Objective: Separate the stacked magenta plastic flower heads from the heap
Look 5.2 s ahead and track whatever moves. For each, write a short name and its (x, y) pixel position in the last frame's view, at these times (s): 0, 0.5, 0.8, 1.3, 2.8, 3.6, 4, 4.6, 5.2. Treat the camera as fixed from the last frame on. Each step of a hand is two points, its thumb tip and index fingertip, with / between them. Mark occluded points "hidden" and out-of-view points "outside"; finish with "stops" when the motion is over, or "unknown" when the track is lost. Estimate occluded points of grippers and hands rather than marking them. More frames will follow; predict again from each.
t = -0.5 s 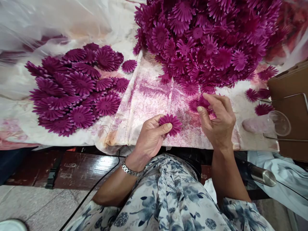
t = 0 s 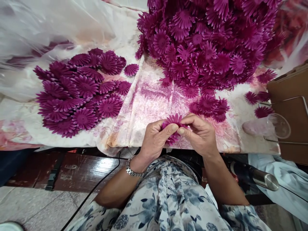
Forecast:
stack of magenta flower heads: (173, 127) (167, 129) (170, 131) (165, 132) (171, 135) (177, 126) (173, 130) (176, 133) (177, 130)
left hand: (177, 124)/(170, 134) (176, 127)/(168, 127) (179, 125)/(170, 136) (167, 116)/(170, 127) (178, 128)/(171, 138) (181, 127)/(177, 130) (178, 127)/(171, 136) (180, 132)/(174, 140) (177, 131)/(173, 136)
right hand: (177, 128)/(179, 127) (197, 116)/(198, 103) (176, 132)/(175, 127) (203, 111)/(206, 100) (197, 114)/(197, 114) (183, 129)/(181, 122) (181, 130)/(182, 123) (184, 126)/(183, 132) (213, 105)/(214, 100)

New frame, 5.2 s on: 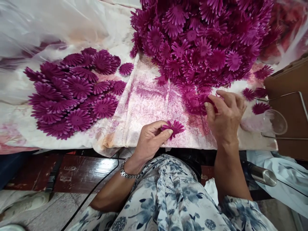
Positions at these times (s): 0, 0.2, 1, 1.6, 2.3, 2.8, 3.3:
stack of magenta flower heads: (173, 128) (168, 130) (171, 132) (165, 127) (163, 131) (162, 126) (168, 124)
magenta plastic flower head: hidden hidden hidden hidden (185, 115) (192, 103) (192, 103)
magenta plastic flower head: hidden hidden hidden hidden hidden (185, 118) (220, 104)
left hand: (173, 130)/(170, 135) (169, 125)/(165, 135) (172, 131)/(169, 136) (168, 125)/(164, 133) (164, 127)/(162, 129) (160, 123)/(160, 121) (171, 127)/(165, 120)
right hand: (209, 102)/(210, 98) (204, 113)/(203, 107) (216, 100)/(215, 98) (177, 129)/(173, 125) (190, 118)/(190, 119) (192, 118)/(191, 119) (223, 101)/(222, 97)

